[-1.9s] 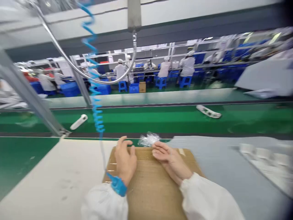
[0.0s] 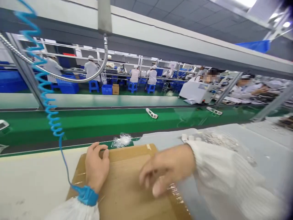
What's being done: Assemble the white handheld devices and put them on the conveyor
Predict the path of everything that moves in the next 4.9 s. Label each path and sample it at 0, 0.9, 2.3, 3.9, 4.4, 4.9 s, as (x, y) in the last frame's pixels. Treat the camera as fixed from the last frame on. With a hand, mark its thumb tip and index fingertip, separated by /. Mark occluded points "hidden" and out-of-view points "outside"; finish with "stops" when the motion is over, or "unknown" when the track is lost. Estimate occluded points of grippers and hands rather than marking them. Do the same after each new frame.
white handheld device body: (152, 114) (134, 118) (101, 145) (108, 143) (111, 144) (117, 142)
left hand: (106, 149)/(107, 148) (112, 145)/(109, 136) (106, 139)/(107, 144) (119, 149)/(116, 143) (123, 146)/(118, 143) (119, 146)/(120, 141)
right hand: (160, 201)/(148, 188) (143, 120)/(140, 120) (157, 134)/(156, 135) unknown

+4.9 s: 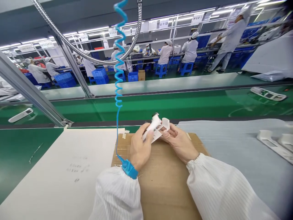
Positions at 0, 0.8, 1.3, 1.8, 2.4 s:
white handheld device body: (152, 126) (162, 130) (160, 132) (164, 134) (132, 122)
white plastic front cover: (159, 130) (163, 132) (161, 133) (164, 135) (132, 122)
left hand: (153, 131)/(153, 125) (165, 140)/(163, 130) (164, 139)/(155, 128) (166, 141)/(160, 128) (133, 123)/(133, 121)
right hand: (162, 130)/(159, 122) (173, 122)/(163, 124) (169, 122)/(161, 127) (172, 122)/(166, 129) (168, 123)/(159, 125)

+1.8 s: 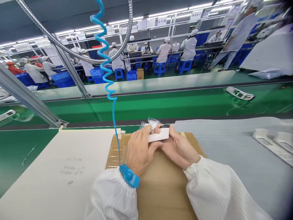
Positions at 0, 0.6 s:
white handheld device body: (158, 134) (127, 122)
white plastic front cover: (158, 135) (127, 122)
left hand: (160, 141)/(155, 128) (129, 123)/(128, 121)
right hand: (166, 122)/(160, 129) (163, 123)/(154, 124)

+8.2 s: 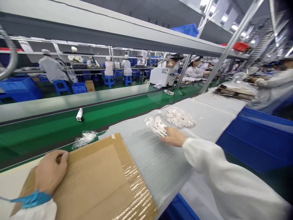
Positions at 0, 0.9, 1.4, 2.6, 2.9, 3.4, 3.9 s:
white handheld device body: (80, 114) (80, 114) (80, 114) (64, 121) (105, 154) (104, 146) (101, 145)
bunch of white plastic covers: (157, 126) (154, 138) (144, 136) stops
left hand: (64, 152)/(66, 155) (65, 154)/(69, 155) (64, 155)/(68, 155) (61, 126)/(61, 127) (82, 156)/(85, 144) (90, 150)/(95, 148) (77, 157)/(87, 153)
right hand: (164, 140)/(164, 137) (160, 137)/(161, 139) (121, 138)/(123, 138) (85, 146)/(86, 152) (85, 140)/(79, 154) (86, 142)/(88, 139) (93, 143)/(93, 144)

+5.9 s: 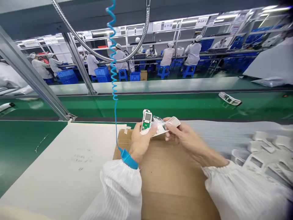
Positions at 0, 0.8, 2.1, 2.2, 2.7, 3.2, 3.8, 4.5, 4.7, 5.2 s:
white handheld device body: hidden (185, 125) (191, 125) (187, 127) (159, 117) (122, 104) (69, 105) stops
white plastic front cover: (165, 126) (186, 127) (192, 126) (187, 127) (159, 117) (122, 104) (69, 105) stops
right hand: (168, 123)/(164, 121) (178, 125)/(169, 125) (184, 121)/(178, 124) (182, 121)/(174, 123) (176, 123)/(168, 122) (174, 124)/(168, 125) (172, 126)/(168, 127) (169, 129)/(168, 127) (169, 130)/(168, 127) (175, 130)/(173, 130)

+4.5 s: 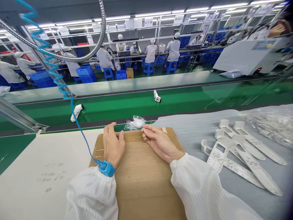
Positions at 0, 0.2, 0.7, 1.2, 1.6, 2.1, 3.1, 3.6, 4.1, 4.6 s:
white handheld device body: (157, 97) (157, 97) (157, 97) (157, 97) (132, 98) (120, 136) (104, 129) (112, 128) (108, 128) (133, 127)
white plastic front cover: (218, 156) (218, 156) (218, 156) (218, 156) (218, 156) (218, 156) (218, 156) (197, 137) (132, 129) (138, 130)
left hand: (121, 131)/(117, 124) (121, 131)/(117, 124) (121, 131)/(118, 126) (121, 133)/(120, 127) (123, 130)/(121, 125) (137, 137)/(141, 137) (118, 128)/(121, 131) (127, 126)/(130, 133) (126, 125)/(126, 133) (136, 134)/(136, 126)
right hand: (144, 129)/(144, 127) (144, 130)/(144, 127) (150, 129)/(150, 129) (147, 104)/(147, 100) (146, 96)/(144, 93) (143, 123)/(141, 119) (192, 127)/(191, 124) (205, 122)/(211, 123) (137, 128)/(136, 123) (143, 127)/(140, 122)

